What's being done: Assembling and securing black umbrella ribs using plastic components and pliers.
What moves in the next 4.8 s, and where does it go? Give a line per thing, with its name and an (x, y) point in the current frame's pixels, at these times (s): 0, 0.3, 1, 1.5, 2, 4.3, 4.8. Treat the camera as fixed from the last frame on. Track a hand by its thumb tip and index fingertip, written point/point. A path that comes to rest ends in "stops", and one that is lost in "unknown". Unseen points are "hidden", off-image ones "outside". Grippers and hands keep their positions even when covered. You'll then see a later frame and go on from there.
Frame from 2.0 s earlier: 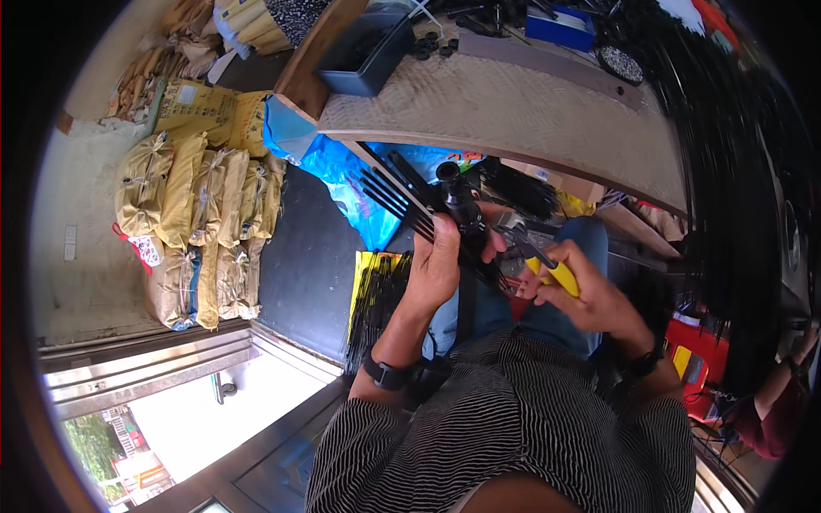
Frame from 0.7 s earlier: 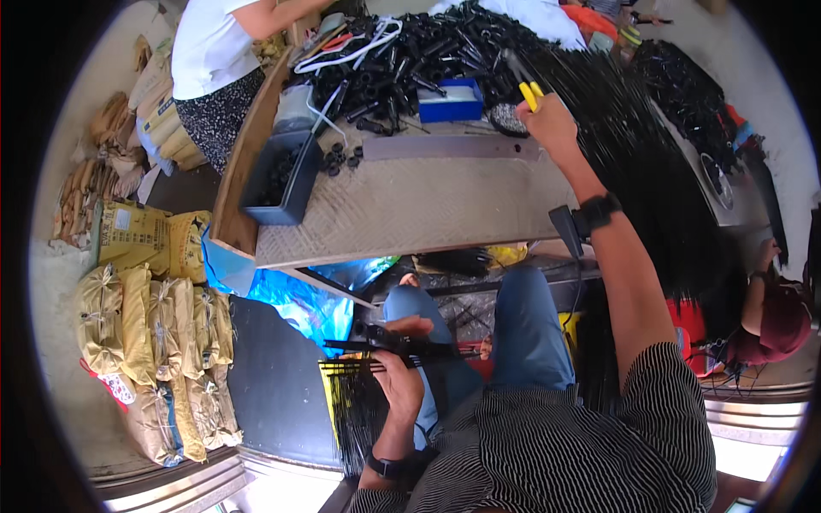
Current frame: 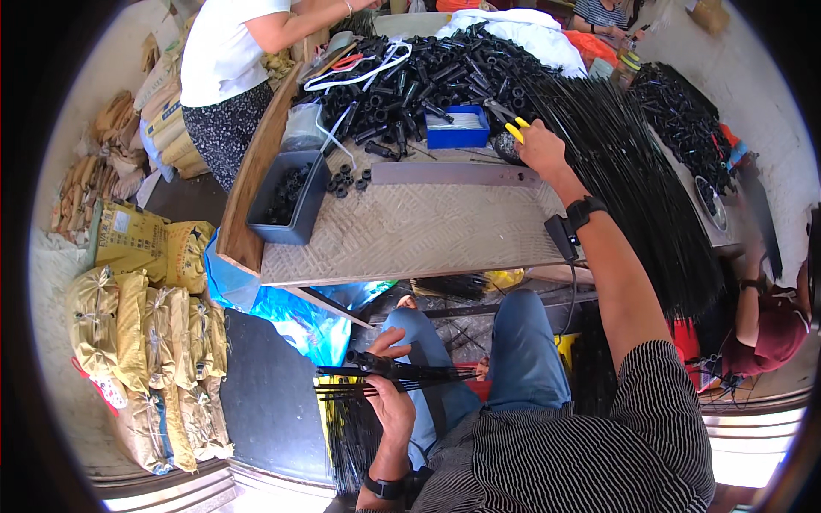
yellow-handled pliers: (512, 123) (512, 128) (521, 293) (506, 324) (528, 307) (519, 366) (514, 360)
black umbrella rib assembly with runner: (395, 378) (403, 381) (445, 377) (451, 373) (454, 380) (422, 408) (415, 402)
left hand: (364, 376)/(401, 347) (374, 380)/(406, 351) (451, 382)/(478, 359) (457, 377)/(477, 350) (465, 379)/(476, 353) (422, 409)/(456, 380) (420, 405)/(454, 377)
right hand: (518, 144)/(525, 138) (518, 147)/(525, 138) (487, 361)/(483, 352) (491, 349)/(495, 342) (484, 367)/(488, 358) (552, 382)/(533, 367) (544, 378)/(524, 366)

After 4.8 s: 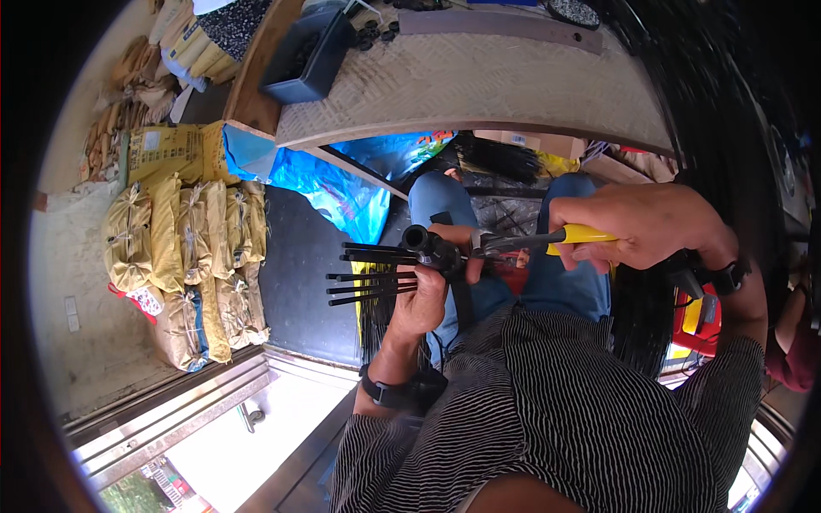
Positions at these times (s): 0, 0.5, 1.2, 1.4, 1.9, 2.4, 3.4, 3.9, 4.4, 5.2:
yellow-handled pliers: (552, 239) (541, 209) (564, 80) stops
black umbrella rib assembly with runner: (418, 268) (415, 251) (493, 231) (613, 180) (509, 210) (469, 224) (413, 203) (514, 135) (577, 131) (559, 148)
small black plastic notch cap: hidden hidden hidden hidden hidden hidden (381, 19) (522, 99) (594, 98) (583, 113)
left hand: (421, 270)/(473, 243) (395, 241)/(453, 197) (307, 236)/(340, 200) (468, 222)/(457, 194) (505, 209)/(487, 188) (477, 228)/(479, 200) (446, 203)/(449, 172) (546, 148)/(524, 119) (599, 144)/(584, 115) (569, 157)/(558, 118)
right hand: (584, 264)/(561, 242) (558, 215)/(536, 200) (608, 228)/(552, 148) (538, 174)/(532, 187) (519, 207)/(515, 180) (485, 153)/(472, 148) (395, 27)/(384, 19) (543, 105)/(530, 87) (608, 108)/(599, 86) (587, 127)/(588, 103)

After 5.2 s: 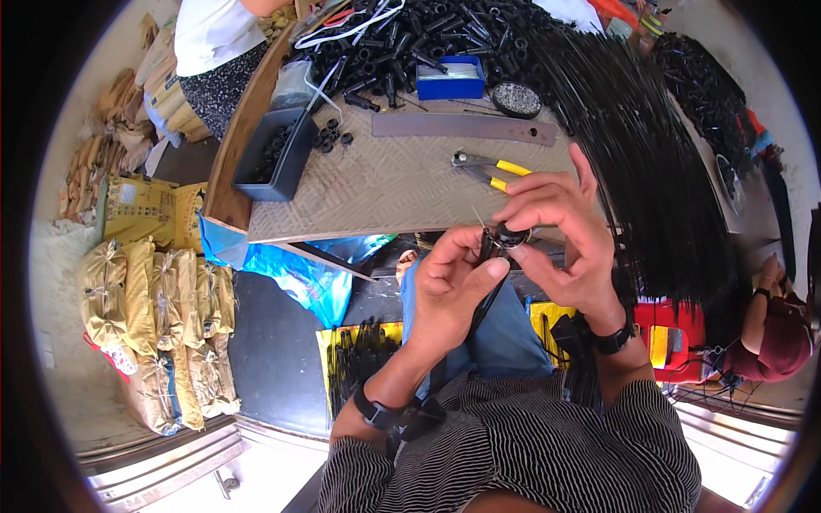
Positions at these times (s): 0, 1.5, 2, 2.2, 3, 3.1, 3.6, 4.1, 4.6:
yellow-handled pliers: (502, 174) (502, 174) (502, 174) (502, 174) (502, 174) (502, 174) (502, 174) (502, 174) (529, 175)
black umbrella rib assembly with runner: (491, 263) (430, 359) (404, 335) (399, 334) (395, 356) (400, 358) (418, 365) (415, 360) (417, 352)
small black plastic notch cap: (511, 233) (422, 342) (404, 323) (399, 320) (368, 356) (375, 362) (401, 363) (394, 357) (405, 345)
left hand: (500, 270)/(491, 236) (418, 364)/(422, 330) (397, 338)/(400, 314) (394, 337)/(395, 313) (379, 366)/(365, 319) (391, 370)/(372, 321) (430, 371)/(414, 344) (425, 385)/(426, 346) (404, 364)/(431, 339)
right hand: (515, 243)/(514, 227) (441, 361)/(445, 330) (415, 342)/(427, 299) (414, 335)/(417, 296) (417, 342)/(411, 324) (416, 349)/(404, 340) (425, 357)/(409, 343) (483, 233)/(485, 217) (516, 201)/(519, 206)

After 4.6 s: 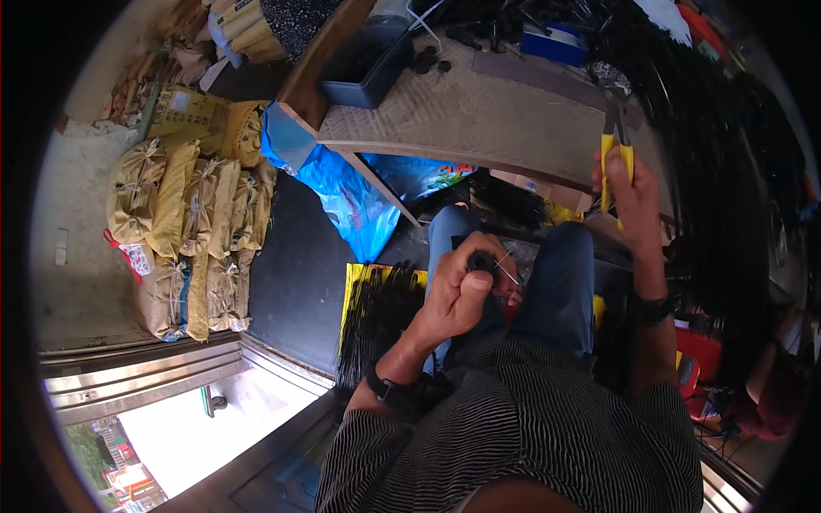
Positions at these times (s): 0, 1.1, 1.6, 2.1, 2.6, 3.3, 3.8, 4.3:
yellow-handled pliers: (616, 144) (563, 235) (582, 235) (577, 233) (581, 307) (581, 275) (584, 297) (568, 277)
black umbrella rib assembly with runner: (491, 274) (481, 265) (488, 254) (489, 253) (503, 309) (507, 289) (510, 295) (500, 284)
small black plastic notch cap: (481, 264) (468, 254) (479, 241) (483, 238) (496, 303) (499, 283) (504, 289) (494, 278)
left hand: (483, 279)/(503, 268) (463, 267)/(487, 255) (470, 243)/(498, 230) (479, 243)/(501, 230) (510, 347)/(534, 278) (533, 325)/(537, 249) (530, 329)/(548, 263) (526, 319)/(526, 254)
right hand: (601, 164)/(601, 170) (553, 261)/(548, 230) (565, 228)/(560, 203) (581, 223)/(577, 203) (597, 337)/(570, 307) (609, 267)/(603, 246) (602, 309)/(594, 262) (582, 285)/(571, 266)

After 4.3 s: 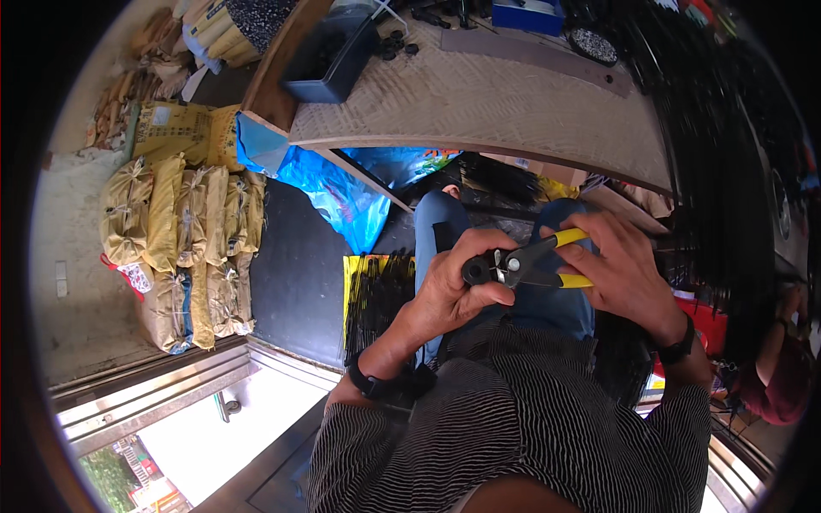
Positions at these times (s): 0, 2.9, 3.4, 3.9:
yellow-handled pliers: (561, 262) (573, 246) (538, 247) (551, 234)
black umbrella rib assembly with runner: (484, 277) (486, 277) (438, 261) (467, 254)
small black plastic notch cap: (476, 271) (480, 265) (429, 244) (454, 238)
left hand: (512, 314)/(511, 242) (467, 277)/(504, 251) (409, 252)/(462, 230) (441, 247)/(480, 227)
right hand: (576, 269)/(563, 250) (501, 265)/(506, 257) (553, 261)/(539, 236) (571, 228)/(564, 195)

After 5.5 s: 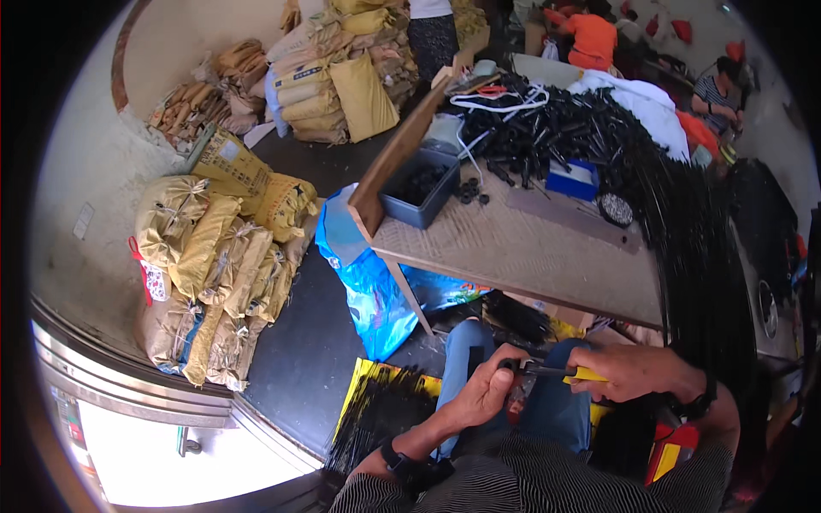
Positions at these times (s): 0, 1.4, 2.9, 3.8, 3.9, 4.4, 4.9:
yellow-handled pliers: (571, 373) (613, 259) stops
black umbrella rib assembly with runner: (513, 378) (395, 386) hidden hidden hidden hidden hidden
bunch of loose black umbrella ribs: hidden hidden (702, 192) (698, 184) (676, 173) (590, 188) (554, 193)
left hand: (508, 374)/(526, 353) (405, 386)/(396, 380) (672, 323)/(672, 273) (640, 387)/(659, 365) (669, 334)/(689, 307) (581, 144)/(564, 174) (536, 158)/(546, 172)
right hand: (582, 395)/(574, 371) (538, 350)/(541, 326) (707, 203)/(716, 201) (696, 159)/(689, 159) (668, 125)/(663, 134) (581, 189)/(575, 188) (562, 202)/(553, 204)

